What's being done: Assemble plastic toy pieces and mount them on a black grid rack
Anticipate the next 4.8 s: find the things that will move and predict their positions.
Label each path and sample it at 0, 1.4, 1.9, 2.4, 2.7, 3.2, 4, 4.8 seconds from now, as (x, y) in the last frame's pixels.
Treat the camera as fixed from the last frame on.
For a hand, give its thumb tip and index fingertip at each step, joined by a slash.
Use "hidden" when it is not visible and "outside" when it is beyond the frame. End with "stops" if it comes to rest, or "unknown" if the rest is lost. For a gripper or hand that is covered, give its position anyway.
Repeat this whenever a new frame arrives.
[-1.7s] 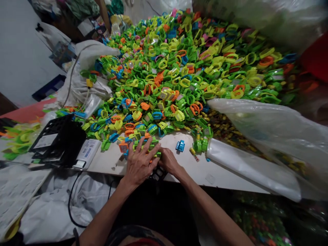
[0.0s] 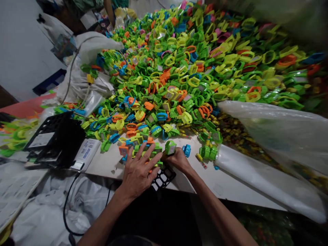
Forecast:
black grid rack: (156, 174) (155, 166) (149, 168) (148, 166) (149, 164) (152, 167) (155, 164) (151, 169)
green toy watch: (170, 148) (163, 146) (161, 148) (158, 148) (158, 148) (160, 148) (163, 150) (161, 152)
green toy watch: hidden hidden (170, 158) (160, 169) (155, 170) hidden hidden hidden
lime toy watch: hidden hidden hidden hidden hidden (184, 121) (156, 166) hidden
left hand: (158, 165)/(162, 154) (157, 155)/(160, 142) (150, 162)/(153, 149) (150, 163)/(153, 149) (152, 167)/(152, 149) (157, 171)/(157, 162) (161, 172)/(162, 155) (160, 173)/(159, 159)
right hand: (163, 157)/(165, 158) (188, 135)/(185, 133) (165, 171)/(166, 167) (152, 176)/(154, 175) (154, 179)/(150, 178) (184, 135)/(181, 132) (155, 172)/(155, 172) (168, 164)/(166, 160)

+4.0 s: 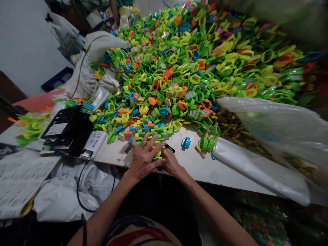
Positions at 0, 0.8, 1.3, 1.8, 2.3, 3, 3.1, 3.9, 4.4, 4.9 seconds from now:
black grid rack: (158, 150) (154, 155) (157, 154) (155, 155) (156, 154) (158, 156) (157, 155) (157, 157) (158, 155) (158, 158)
yellow toy watch: hidden (179, 143) (170, 148) (167, 151) (158, 153) (156, 154) (157, 153) hidden hidden hidden
green toy watch: hidden hidden hidden hidden hidden (183, 139) (175, 148) (171, 143) (164, 150) hidden
right hand: (157, 160)/(158, 160) (170, 152)/(168, 149) (162, 156)/(162, 154) (162, 156)/(162, 156) (164, 155)/(161, 153) (190, 139)/(189, 139) (185, 154)/(185, 154) (165, 153)/(166, 153) (162, 155)/(161, 153) (212, 132)/(208, 135)

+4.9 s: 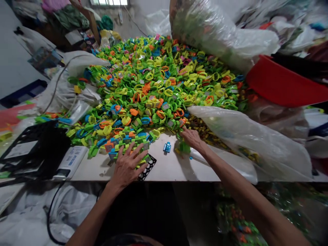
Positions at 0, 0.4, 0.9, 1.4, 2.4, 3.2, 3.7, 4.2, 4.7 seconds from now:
black grid rack: (142, 163) (142, 162) (143, 161) (141, 164) (140, 162) (137, 159) (131, 169) (124, 171) (128, 159)
green toy watch: hidden (157, 143) (155, 151) (154, 153) hidden hidden hidden hidden hidden
green toy watch: hidden hidden hidden hidden (180, 132) (152, 169) hidden hidden hidden
left hand: (146, 161)/(149, 151) (146, 163)/(149, 152) (146, 160)/(150, 150) (146, 162)/(148, 148) (146, 160)/(147, 147) (143, 161)/(146, 149) (140, 183)/(138, 162) (133, 186)/(131, 165) (138, 166)/(137, 150)
right hand: (187, 134)/(185, 137) (159, 155)/(159, 154) (154, 157)/(154, 158) (155, 160)/(154, 160) (176, 144)/(178, 145) (146, 176)/(146, 176) (157, 161)/(156, 159) (128, 142)/(121, 137) (155, 132)/(157, 134)

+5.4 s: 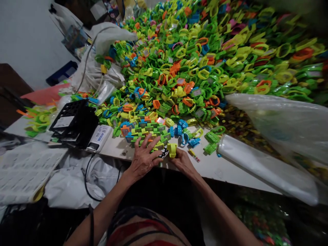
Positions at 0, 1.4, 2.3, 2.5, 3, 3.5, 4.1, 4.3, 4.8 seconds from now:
black grid rack: (153, 146) (155, 147) (151, 149) (149, 151) (143, 145) (142, 145) (142, 144) (142, 142) (142, 146)
yellow toy watch: (172, 150) (162, 156) hidden hidden hidden hidden hidden hidden hidden
orange toy watch: hidden hidden hidden hidden (156, 117) (169, 134) (158, 152) (156, 151) (154, 154)
left hand: (163, 159)/(161, 153) (167, 157)/(167, 148) (165, 163)/(163, 152) (162, 171)/(160, 158) (157, 160)/(155, 150) (155, 157)/(155, 145) (156, 157)/(156, 142) (156, 152)/(157, 141) (158, 156)/(156, 148)
right hand: (171, 158)/(169, 156) (166, 159)/(163, 157) (173, 118)/(172, 118) (149, 125)/(142, 118) (165, 123)/(164, 125) (168, 147)/(168, 146) (157, 154)/(154, 152) (155, 155)/(152, 151) (153, 158)/(153, 155)

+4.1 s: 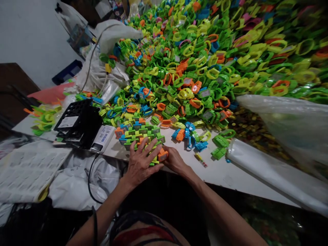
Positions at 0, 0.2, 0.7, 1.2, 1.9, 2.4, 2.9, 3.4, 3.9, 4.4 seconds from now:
black grid rack: (147, 148) (147, 146) (147, 150) (148, 148) (147, 145) (146, 148) (140, 150) (139, 146) (140, 147) (143, 147)
orange toy watch: (166, 124) (166, 124) (166, 124) (167, 125) (171, 147) (164, 162) (148, 163) (141, 152) (147, 159) (156, 161)
left hand: (162, 162)/(162, 146) (162, 156)/(163, 145) (164, 161)/(161, 152) (164, 160)/(165, 151) (164, 159)/(163, 151) (162, 157)/(165, 146) (156, 162)/(158, 154) (157, 163)/(157, 153) (158, 159)/(159, 151) (158, 157)/(160, 151)
right hand: (162, 158)/(158, 155) (159, 158)/(156, 154) (158, 162)/(157, 158) (172, 125)/(172, 125) (164, 153)/(168, 155) (176, 159)/(173, 155) (172, 132)/(168, 132) (143, 118)/(142, 119) (177, 151)/(177, 153) (174, 151)/(174, 151)

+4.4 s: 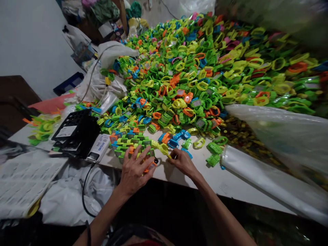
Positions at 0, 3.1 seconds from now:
black grid rack: (139, 156) (173, 161)
left hand: (153, 165)/(156, 159) (156, 136)/(156, 130)
right hand: (170, 159)/(170, 159) (190, 130)/(185, 130)

